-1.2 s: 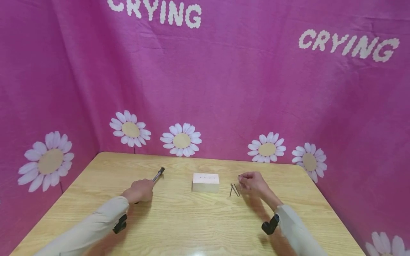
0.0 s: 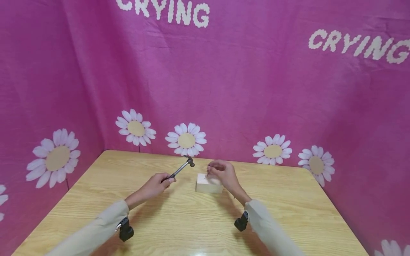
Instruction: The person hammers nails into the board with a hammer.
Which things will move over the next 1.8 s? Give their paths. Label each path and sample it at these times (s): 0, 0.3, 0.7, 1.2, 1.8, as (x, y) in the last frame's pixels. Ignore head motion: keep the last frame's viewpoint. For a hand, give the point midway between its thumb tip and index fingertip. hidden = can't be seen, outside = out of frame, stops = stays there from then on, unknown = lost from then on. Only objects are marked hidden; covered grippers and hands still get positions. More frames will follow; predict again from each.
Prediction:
small claw hammer with black grip: (179, 170) (180, 172) (182, 170) (184, 171) (186, 158)
left hand: (178, 178) (178, 179) (179, 177) (182, 177) (183, 169)

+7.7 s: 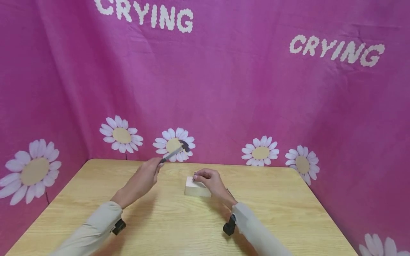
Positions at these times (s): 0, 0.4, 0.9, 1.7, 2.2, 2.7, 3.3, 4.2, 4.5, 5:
small claw hammer with black grip: (172, 154) (175, 164) (180, 169) (169, 169) (165, 174) (168, 174) (170, 175) (172, 174) (172, 175) (178, 160)
metal nail: hidden hidden hidden hidden (232, 194) (229, 193) (227, 185) (199, 173) (198, 174) (197, 177)
left hand: (170, 167) (171, 172) (174, 176) (169, 179) (173, 183) (170, 187) (169, 186) (170, 183) (170, 185) (176, 171)
right hand: (198, 174) (197, 174) (197, 174) (213, 170) (233, 185) (232, 191) (230, 184) (202, 169) stops

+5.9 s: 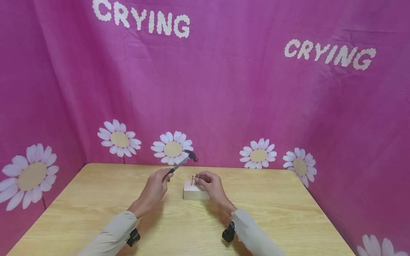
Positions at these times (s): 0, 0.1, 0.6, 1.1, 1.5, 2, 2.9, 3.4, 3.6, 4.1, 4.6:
small claw hammer with black grip: (179, 164) (179, 167) (180, 175) (179, 163) (181, 173) (172, 172) (174, 178) stops
metal nail: (225, 198) (225, 198) (225, 198) (225, 198) (225, 198) (225, 198) (225, 198) (224, 196) (224, 194) (217, 182) (210, 180)
right hand: (199, 176) (198, 175) (199, 176) (199, 175) (198, 175) (208, 172) (227, 193) (228, 195) (227, 194) (219, 180) (212, 175)

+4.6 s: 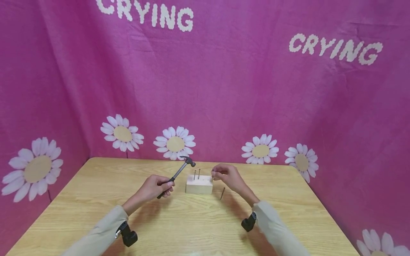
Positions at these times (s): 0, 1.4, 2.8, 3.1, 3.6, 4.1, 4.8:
small claw hammer with black grip: (177, 173) (189, 166) hidden (191, 170) (188, 166) (190, 162) (188, 161)
metal nail: (213, 175) (203, 174) stops
left hand: (178, 183) (187, 173) unknown
right hand: (214, 170) (205, 170) stops

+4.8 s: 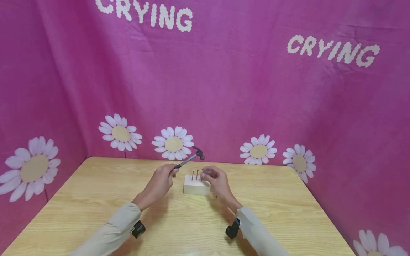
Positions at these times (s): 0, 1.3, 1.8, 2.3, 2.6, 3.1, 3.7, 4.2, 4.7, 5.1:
small claw hammer with black grip: (186, 161) (186, 167) (184, 165) (188, 165) (187, 165) (186, 159) (184, 163) (189, 160) (177, 161) (172, 168)
left hand: (182, 170) (180, 172) (180, 172) (183, 171) (182, 170) (182, 169) (178, 168) (183, 168) (177, 169) (172, 176)
right hand: (204, 171) (203, 170) (205, 169) (203, 170) (202, 171) (203, 170) (203, 169) (203, 170) (208, 168) (222, 184)

